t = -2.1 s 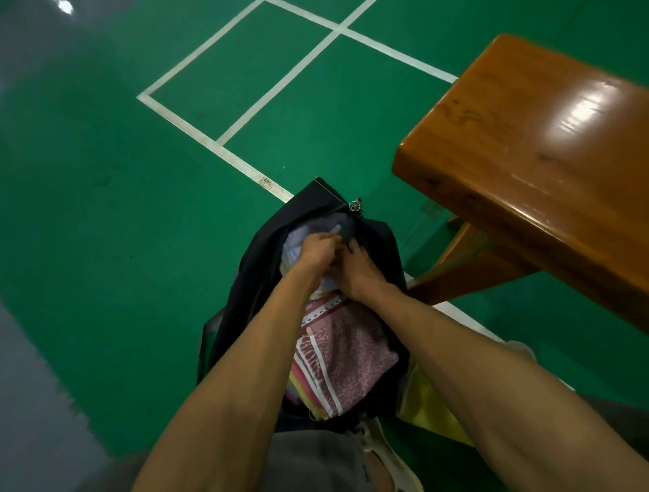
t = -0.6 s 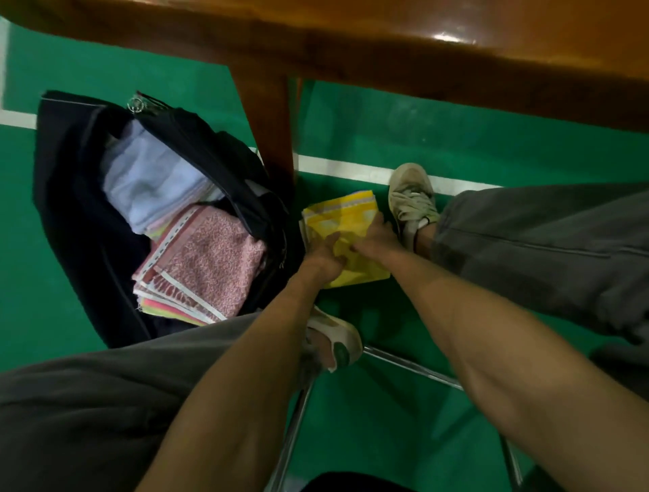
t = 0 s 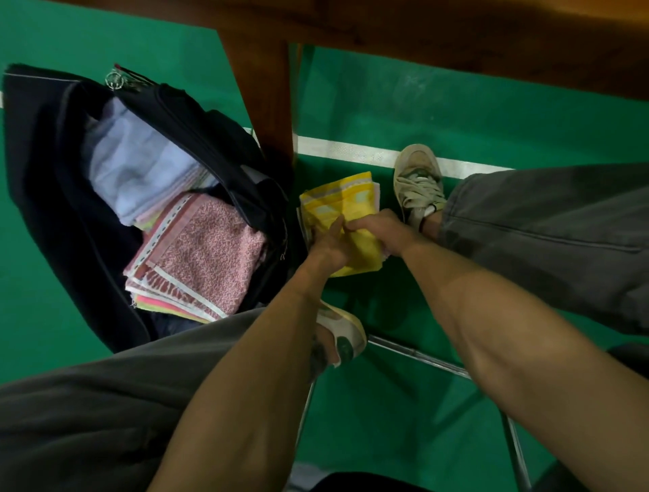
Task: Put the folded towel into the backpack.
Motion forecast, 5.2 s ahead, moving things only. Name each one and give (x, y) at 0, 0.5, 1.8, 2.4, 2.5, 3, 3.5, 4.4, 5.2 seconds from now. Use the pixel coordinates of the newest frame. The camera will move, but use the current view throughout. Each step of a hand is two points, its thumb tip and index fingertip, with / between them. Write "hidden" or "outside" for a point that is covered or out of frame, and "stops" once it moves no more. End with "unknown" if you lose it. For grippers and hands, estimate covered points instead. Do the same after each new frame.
folded yellow towel stack: (342, 221) (341, 219) (102, 210) (136, 208) (101, 213) (140, 184) (156, 179) (139, 173) (130, 188)
black zippered backpack: (147, 208) (147, 208) (147, 208) (147, 208) (147, 208) (141, 242) (169, 235) (180, 225) (170, 224)
left hand: (350, 243)/(342, 220) (344, 227)/(335, 214) (42, 219)/(54, 204) (61, 200)/(50, 211) (7, 187)/outside outside (8, 162)/(49, 170) (111, 195)/(141, 201) (264, 257)/(266, 241)
right hand: (344, 225)/(361, 226) (337, 216)/(352, 201) (60, 219)/(90, 195) (86, 204)/(117, 191) (47, 216)/(83, 196) (111, 187)/(146, 159) (127, 152)/(133, 135) (126, 131)/(135, 124) (220, 209)/(223, 194)

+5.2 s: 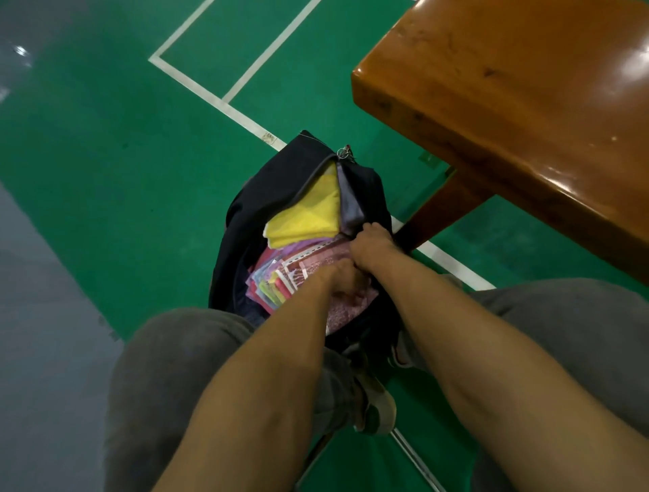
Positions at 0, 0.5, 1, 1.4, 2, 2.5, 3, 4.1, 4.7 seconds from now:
black zippered backpack: (302, 243) (306, 247) (304, 243) (305, 244) (301, 256) (291, 258) (289, 254) (302, 250) (306, 251)
left hand: (375, 303)/(378, 293) (383, 313)/(378, 290) (381, 296)/(369, 283) (343, 352)/(322, 332) (323, 382)/(313, 342) (283, 340)/(251, 356) (230, 311)/(225, 321) (330, 247)/(310, 239) (316, 168)/(311, 184)
right hand: (357, 254)/(360, 245) (379, 279)/(376, 258) (372, 270)/(375, 265) (365, 258)/(372, 255) (345, 318)/(338, 296) (309, 294)/(312, 281) (283, 262)/(283, 262) (333, 152)/(337, 147) (330, 153)/(336, 152)

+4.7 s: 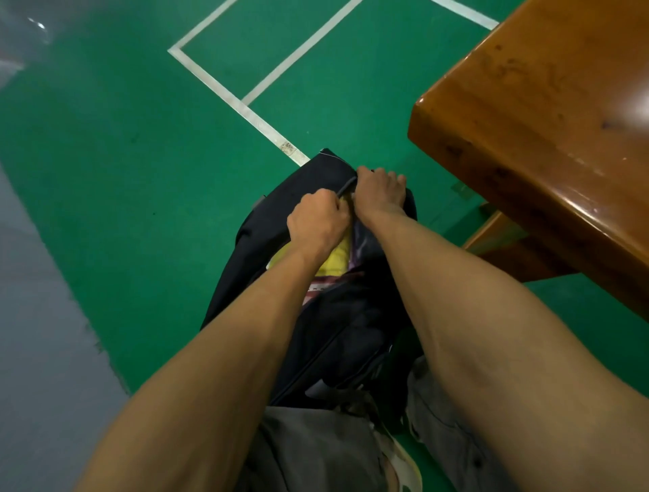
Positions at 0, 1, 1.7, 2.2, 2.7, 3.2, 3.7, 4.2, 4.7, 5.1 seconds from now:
black zippered backpack: (319, 284) (328, 292) (327, 293) (325, 294) (328, 293) (327, 293) (325, 294) (324, 296) (321, 296) (334, 293)
left hand: (344, 198)/(336, 216) (350, 175)/(350, 177) (374, 193)/(358, 189) (359, 190)/(358, 185) (370, 174)/(367, 182) (361, 186)/(360, 186) (355, 177)/(350, 166) (351, 180)/(357, 166) (347, 193)/(348, 195) (353, 190)/(353, 186)
right hand: (360, 180)/(366, 178) (376, 178)/(373, 163) (374, 185)/(375, 192) (375, 188)/(374, 186) (371, 177)/(374, 182) (379, 186)/(376, 186) (366, 195)/(366, 187) (361, 197)/(361, 191) (357, 183)/(370, 187) (364, 168)/(381, 159)

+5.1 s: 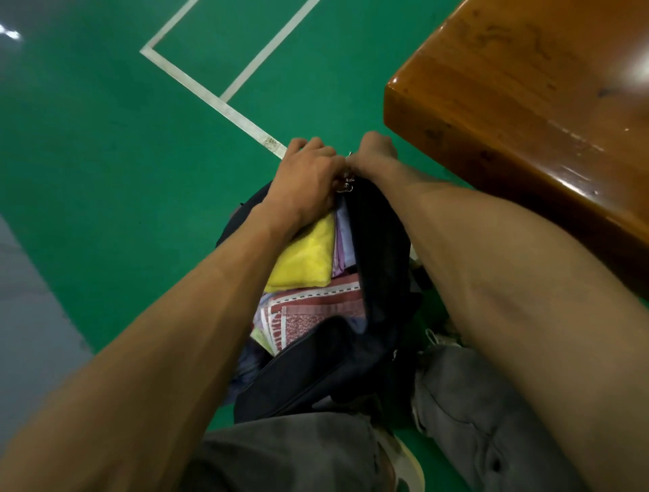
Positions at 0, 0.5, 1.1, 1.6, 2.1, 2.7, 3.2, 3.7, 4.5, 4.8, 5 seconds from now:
black zippered backpack: (324, 294) (311, 301) (310, 297) (290, 323) (291, 310) (287, 331) (275, 345) (288, 319) stops
left hand: (335, 184)/(335, 180) (307, 205)/(312, 198) (298, 227)/(293, 226) (265, 285)/(269, 277) (255, 313)/(252, 311) (220, 381)/(220, 379) (198, 431)/(203, 412) (196, 437)/(203, 427) (215, 425)/(222, 411) (218, 426)/(222, 410) (218, 433)/(223, 415)
right hand: (347, 159)/(365, 148) (317, 187)/(334, 192) (328, 181)/(330, 183) (278, 251)/(289, 281) (312, 227)/(317, 224) (248, 326)/(243, 349) (222, 383)/(238, 416) (221, 360)/(217, 361) (231, 358)/(230, 372) (231, 362)/(228, 377) (229, 366)/(224, 386)

